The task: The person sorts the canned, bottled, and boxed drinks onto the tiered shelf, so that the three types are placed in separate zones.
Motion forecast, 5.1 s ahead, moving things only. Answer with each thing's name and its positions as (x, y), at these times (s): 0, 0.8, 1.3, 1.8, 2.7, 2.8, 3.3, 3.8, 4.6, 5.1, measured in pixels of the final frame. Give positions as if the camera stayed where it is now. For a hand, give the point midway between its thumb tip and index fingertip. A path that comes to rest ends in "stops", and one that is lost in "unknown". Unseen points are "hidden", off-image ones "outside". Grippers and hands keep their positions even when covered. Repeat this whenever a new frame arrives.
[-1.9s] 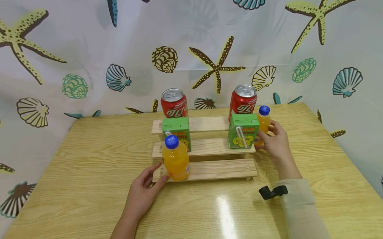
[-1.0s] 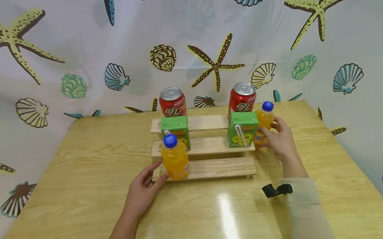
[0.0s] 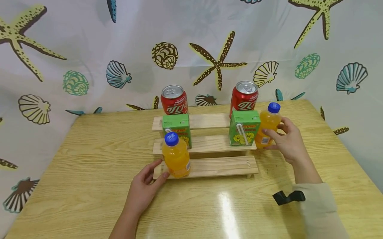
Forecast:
orange drink bottle with blue cap: (268, 126) (274, 132) (275, 136) (276, 140) (270, 146) (269, 147) (263, 149) (259, 151) (251, 152) (247, 153)
right hand: (250, 122) (256, 125) (256, 130) (257, 134) (252, 140) (251, 140) (245, 143) (241, 143) (235, 143) (232, 144)

